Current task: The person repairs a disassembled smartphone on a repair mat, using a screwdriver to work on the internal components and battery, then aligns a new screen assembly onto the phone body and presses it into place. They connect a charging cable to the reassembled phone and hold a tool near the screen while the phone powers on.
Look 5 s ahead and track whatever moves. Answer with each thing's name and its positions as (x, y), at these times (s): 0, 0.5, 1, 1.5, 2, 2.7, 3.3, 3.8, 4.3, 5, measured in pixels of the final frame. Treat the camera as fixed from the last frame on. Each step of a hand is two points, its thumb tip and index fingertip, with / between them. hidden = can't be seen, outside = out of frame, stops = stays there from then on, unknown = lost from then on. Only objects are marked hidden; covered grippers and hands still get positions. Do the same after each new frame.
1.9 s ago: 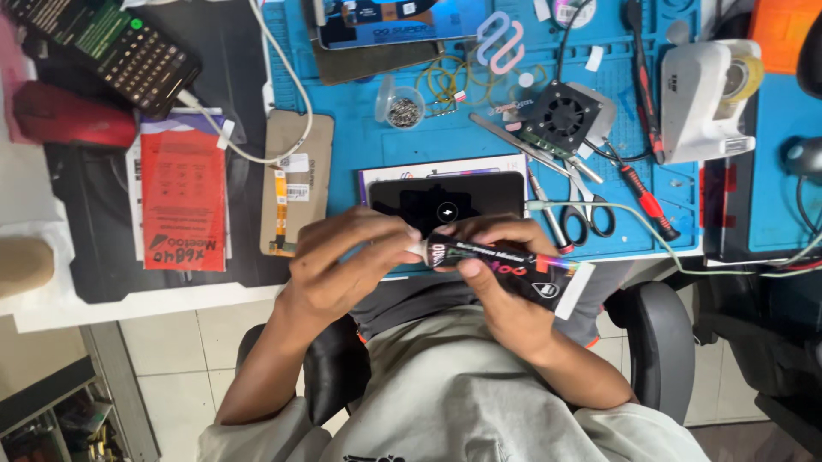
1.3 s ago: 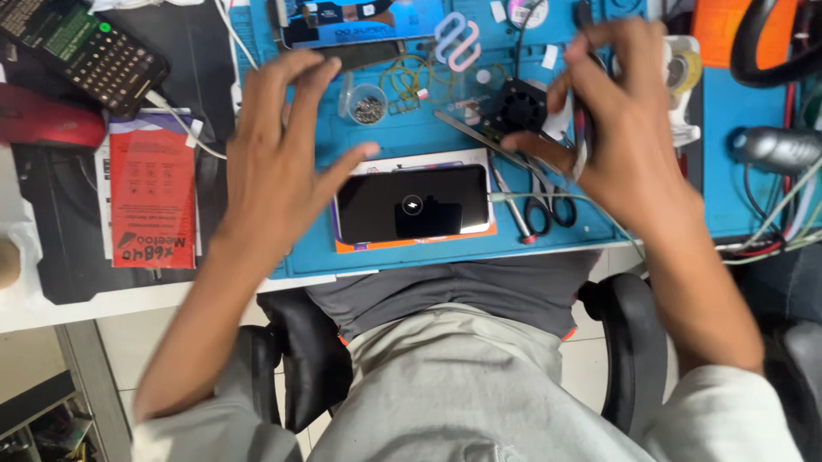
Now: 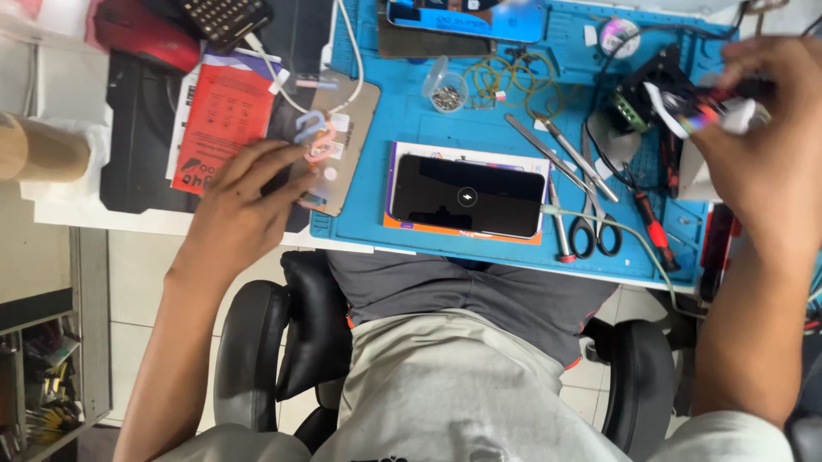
black adhesive tube: (704, 108) (678, 187) (585, 205) (576, 209) (568, 217) (571, 214) (506, 245) (491, 243) stops
small white tube cap: hidden hidden (480, 234) (477, 212) (461, 205) (388, 155) (389, 160) hidden hidden hidden
clear plastic film with pink and blue logo: (319, 128) (297, 130) stops
left hand: (289, 199)/(313, 174) (346, 187)/(270, 110) (389, 209)/(336, 128) (470, 219)/(475, 197) (463, 216)/(457, 191) (394, 153)/(377, 157) (406, 251)/(420, 154) (411, 251)/(420, 169) stops
right hand: (690, 130)/(731, 106) (606, 207)/(630, 177) (543, 220)/(559, 193) (591, 209)/(564, 192) (535, 217)/(552, 205) (570, 214)/(546, 173) (477, 225)/(476, 204) (470, 225)/(461, 203) (467, 226)/(457, 202) (460, 225)/(453, 201)

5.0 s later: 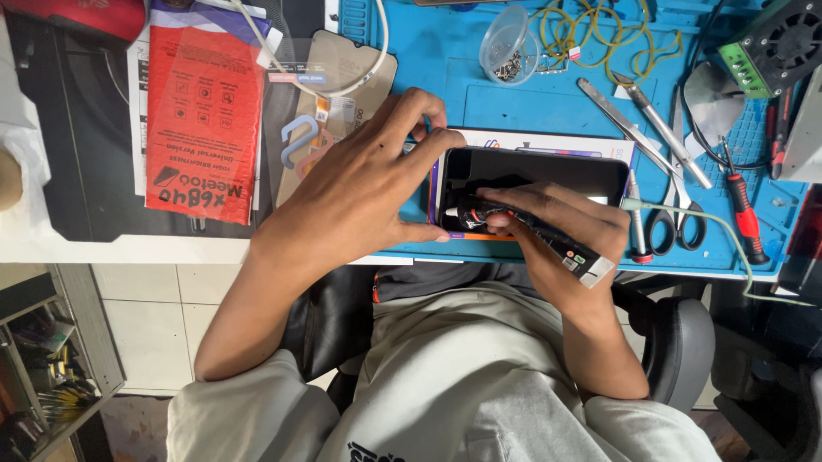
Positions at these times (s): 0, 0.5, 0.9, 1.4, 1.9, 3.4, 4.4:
black adhesive tube: (534, 235) (530, 236) (529, 237) (528, 240) (525, 240) (525, 298) (477, 301)
left hand: (442, 241)/(451, 143) (440, 241)/(452, 144) (437, 243)/(450, 144) (437, 242)/(451, 142) (435, 240)/(450, 142) (426, 238)/(440, 135) (420, 233)/(436, 136)
right hand: (500, 209)/(495, 184) (492, 216)/(490, 189) (488, 222)/(489, 195) (486, 225)/(486, 198) (484, 227)/(484, 199) (491, 275)/(506, 251) (459, 265)/(473, 263)

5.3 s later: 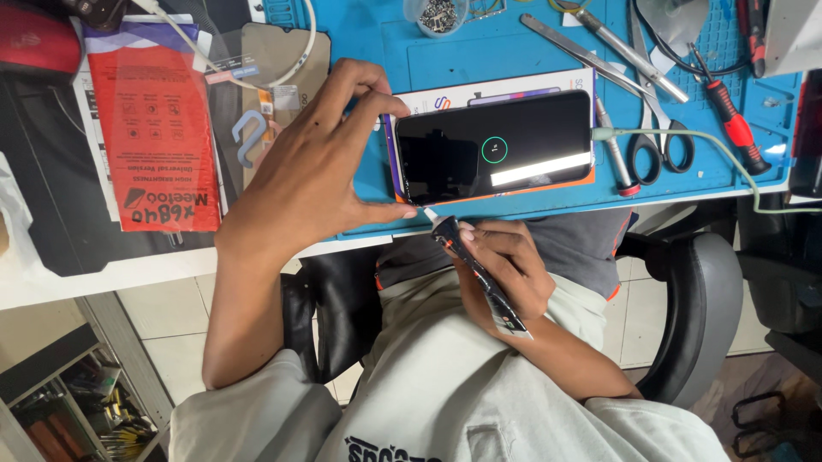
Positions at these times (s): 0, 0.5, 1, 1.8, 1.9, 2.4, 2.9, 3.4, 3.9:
right hand: (457, 241)/(466, 232) (456, 240)/(466, 233) (455, 239)/(468, 232) (452, 239)/(466, 232) (452, 237)/(467, 232) (458, 239)/(471, 232) (459, 239)/(474, 234) (464, 241)/(476, 234) (468, 236)/(484, 229)

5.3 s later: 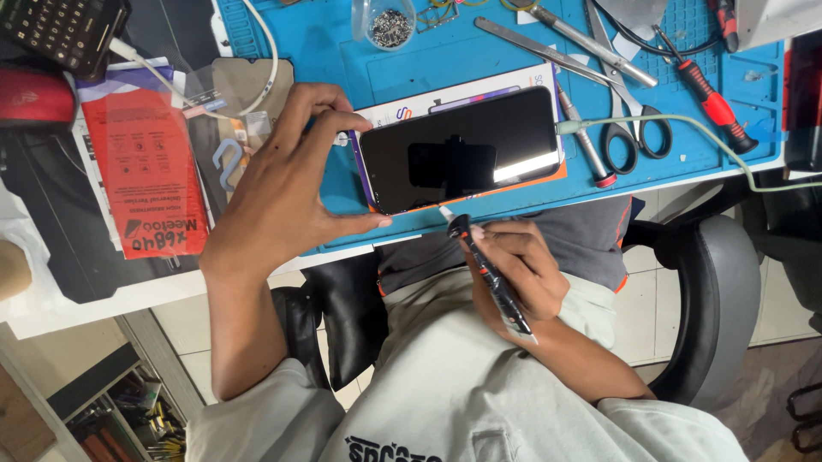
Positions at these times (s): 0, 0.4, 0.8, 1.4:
black adhesive tube: (491, 275) (490, 276) (494, 274) (517, 270)
right hand: (469, 240)/(481, 234) (468, 240)/(480, 233) (473, 238)/(486, 231) (489, 227)/(507, 226)

